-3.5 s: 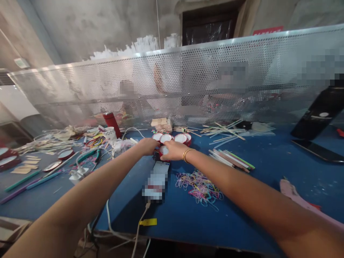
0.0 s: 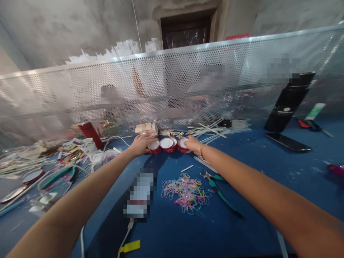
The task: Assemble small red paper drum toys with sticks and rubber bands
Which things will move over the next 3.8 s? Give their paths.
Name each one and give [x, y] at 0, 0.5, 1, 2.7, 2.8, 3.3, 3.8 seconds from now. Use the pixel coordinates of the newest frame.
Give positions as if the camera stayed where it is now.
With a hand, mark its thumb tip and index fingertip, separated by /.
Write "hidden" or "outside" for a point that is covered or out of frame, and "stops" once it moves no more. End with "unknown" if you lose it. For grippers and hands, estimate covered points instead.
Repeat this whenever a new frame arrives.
left hand: [151, 152]/[158, 140] [154, 149]/[166, 139] [155, 152]/[161, 137] unknown
right hand: [184, 145]/[184, 140] [180, 152]/[185, 135] [168, 149]/[167, 144] [195, 161]/[193, 162] [192, 166]/[190, 166] [196, 166]/[192, 167] [194, 167]/[188, 162]

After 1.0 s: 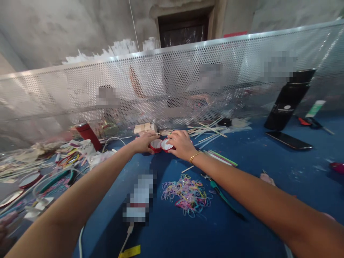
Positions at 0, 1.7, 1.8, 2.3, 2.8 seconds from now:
right hand: [168, 150]/[167, 144] [195, 161]/[193, 162] [193, 167]/[190, 167] [196, 167]/[193, 168] [195, 168]/[188, 163]

